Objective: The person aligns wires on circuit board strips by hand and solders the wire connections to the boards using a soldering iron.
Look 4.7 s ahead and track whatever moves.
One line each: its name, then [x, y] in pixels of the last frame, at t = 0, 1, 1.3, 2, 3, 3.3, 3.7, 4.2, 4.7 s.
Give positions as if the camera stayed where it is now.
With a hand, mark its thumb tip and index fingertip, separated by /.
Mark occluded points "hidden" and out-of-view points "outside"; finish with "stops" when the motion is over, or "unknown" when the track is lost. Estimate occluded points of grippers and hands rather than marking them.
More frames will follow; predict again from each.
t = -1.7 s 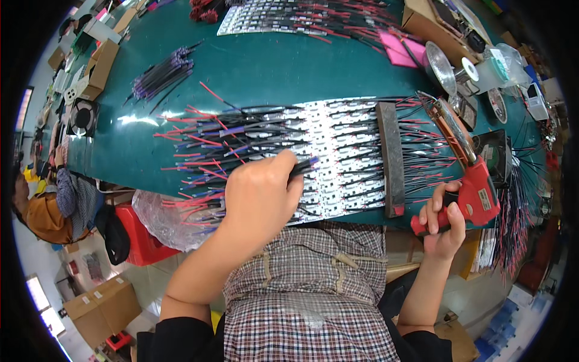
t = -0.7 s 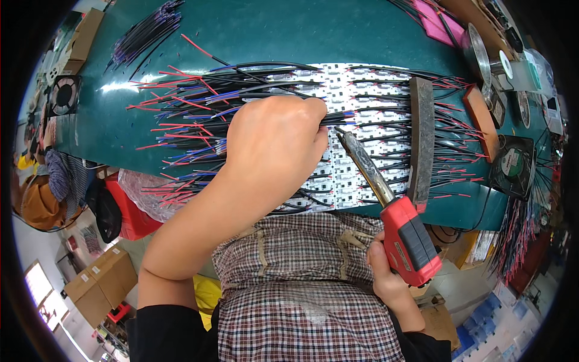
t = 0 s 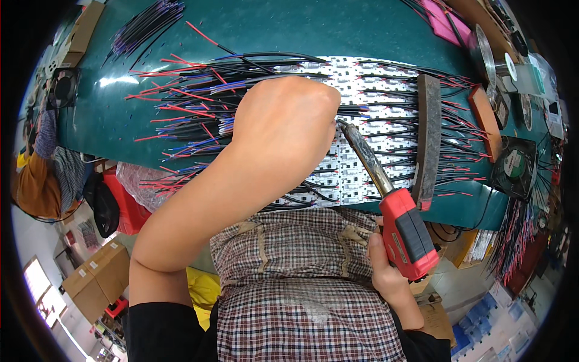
red soldering gun: [398, 210] [402, 212] [401, 210] [404, 213] [406, 218] [403, 214] [396, 213] [413, 221] [417, 225]
handful of black wires with blue tips: [344, 110] [340, 106] [346, 110] [342, 105] [350, 113] [350, 113] [352, 117] [350, 113] [337, 88]
left hand: [325, 116]/[311, 114] [326, 115]/[314, 107] [327, 117]/[315, 112] [326, 115]/[317, 106] [328, 120]/[316, 112] [327, 122]/[313, 116] [330, 124]/[315, 119] [327, 120]/[314, 117] [331, 102]/[314, 96]
right hand: [364, 239]/[371, 229] [367, 242]/[373, 233] [367, 239]/[372, 229] [368, 242]/[375, 231] [370, 246]/[378, 235] [369, 243]/[375, 234] [366, 240]/[374, 230] [376, 245]/[381, 237] [377, 250]/[382, 242]

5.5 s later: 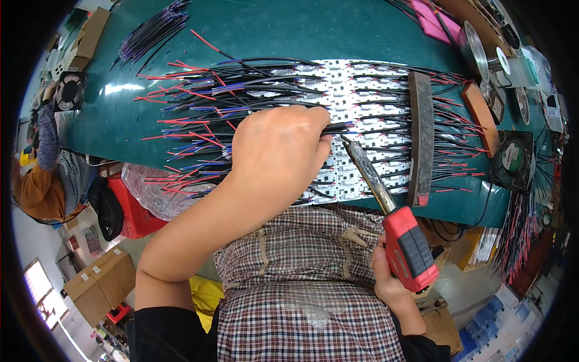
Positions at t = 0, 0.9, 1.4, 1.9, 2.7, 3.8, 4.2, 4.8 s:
red soldering gun: [400, 226] [396, 221] [400, 224] [396, 226] [418, 236] [396, 233] [399, 238] [394, 237]
handful of black wires with blue tips: [333, 129] [339, 132] [338, 124] [348, 133] [339, 98] [343, 147] [345, 144] [339, 135]
left hand: [324, 140]/[313, 131] [325, 141]/[311, 138] [323, 134]/[310, 130] [323, 143]/[316, 136] [328, 107]/[322, 98] [326, 153]/[316, 150] [325, 151]/[317, 145] [323, 146]/[318, 139]
right hand: [368, 253]/[375, 243] [365, 250]/[371, 239] [366, 251]/[373, 242] [366, 254]/[371, 245] [378, 260]/[384, 247] [365, 258]/[372, 248] stops

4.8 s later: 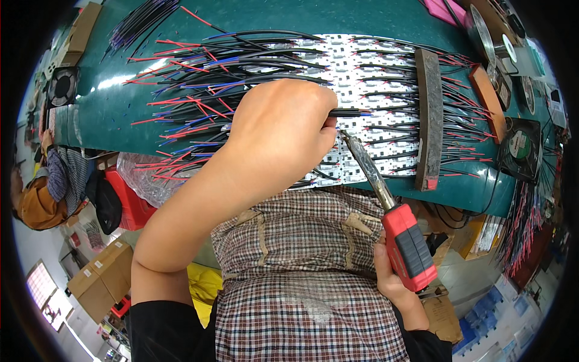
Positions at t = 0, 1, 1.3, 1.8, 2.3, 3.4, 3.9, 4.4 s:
red soldering gun: [400, 224] [404, 230] [400, 226] [395, 223] [486, 233] [538, 283] [540, 285] [542, 287]
handful of black wires with blue tips: [342, 113] [350, 117] [350, 120] [356, 126] [351, 124] [304, 82] [289, 80] [292, 65]
left hand: [324, 125]/[319, 117] [322, 127]/[316, 120] [326, 129]/[317, 124] [328, 134]/[321, 133] [326, 132]/[315, 130] [304, 102]/[291, 93] [297, 99]/[279, 91] [295, 74]/[284, 73]
right hand: [370, 248]/[378, 236] [377, 245]/[387, 234] [374, 244]/[385, 232] [372, 242]/[380, 231] [458, 244]/[462, 234] [524, 280]/[527, 271] unknown

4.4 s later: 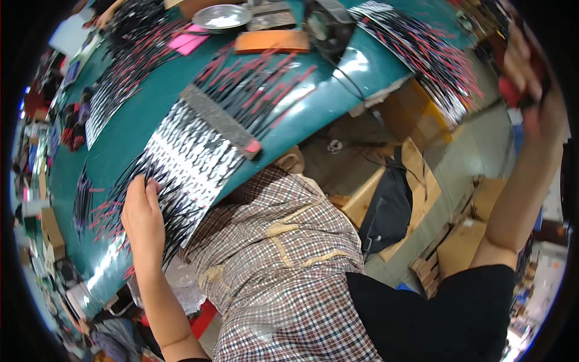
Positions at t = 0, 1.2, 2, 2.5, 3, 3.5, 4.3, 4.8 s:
red soldering gun: [523, 68] [317, 203] [312, 200] [323, 198] [318, 202] [326, 204] [313, 205] [331, 200]
handful of black wires with blue tips: [147, 177] [194, 192] [196, 188] [193, 184] [197, 186] [200, 185] [203, 185] [198, 186]
left hand: [149, 181]/[149, 184] [194, 201]/[185, 208] [197, 200]/[185, 206] [193, 196]/[183, 203] [194, 199]/[185, 203] stops

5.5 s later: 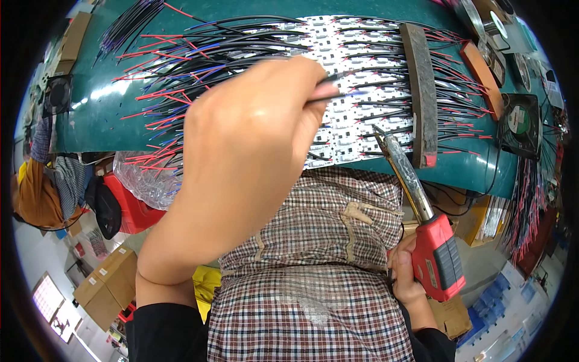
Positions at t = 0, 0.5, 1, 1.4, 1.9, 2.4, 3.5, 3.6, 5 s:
red soldering gun: [434, 234] [421, 241] [411, 233] [408, 227] [411, 233] [408, 230] [426, 247] [425, 247] [410, 241]
handful of black wires with blue tips: [330, 91] [327, 143] [333, 140] [344, 141] [348, 142] [349, 146] [348, 134] [346, 154] [341, 150]
left hand: [312, 93]/[317, 81] [319, 145]/[311, 142] [322, 146]/[313, 140] [323, 146]/[314, 146] [323, 145]/[314, 143] [323, 148]/[316, 147] [323, 135]/[332, 125] [321, 146]/[329, 136] [323, 156]/[315, 154]
right hand: [392, 256]/[393, 246] [384, 264]/[387, 253] [376, 259]/[381, 249] [375, 253]/[379, 245] [376, 258]/[382, 248] [374, 256]/[378, 247] [385, 268]/[387, 260] [385, 269]/[388, 260] [377, 267]/[382, 258]

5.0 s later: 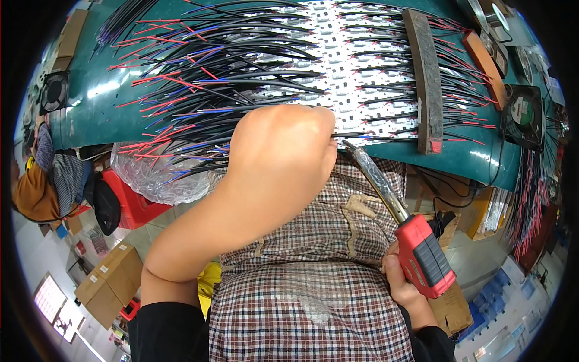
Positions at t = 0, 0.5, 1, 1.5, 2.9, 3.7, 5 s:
red soldering gun: [414, 234] [411, 233] [421, 235] [507, 136] [460, 72] [458, 68] [470, 91]
handful of black wires with blue tips: [342, 136] [351, 151] [350, 153] [361, 157] hidden hidden hidden
white circuit board panel with wires: [337, 72] [337, 72] [337, 72] [337, 72] [328, 66] [335, 66] [322, 67]
left hand: [323, 142]/[315, 140] [324, 149]/[321, 146] [322, 150]/[319, 148] [357, 136]/[350, 111] [259, 85]/[186, 34] [438, 186]/[429, 185] [328, 110]/[354, 80]
right hand: [380, 261]/[385, 252] [379, 260]/[384, 251] [385, 258]/[389, 249] [447, 148]/[479, 130] [434, 106]/[475, 91] [428, 104]/[468, 86] [436, 106]/[478, 101]

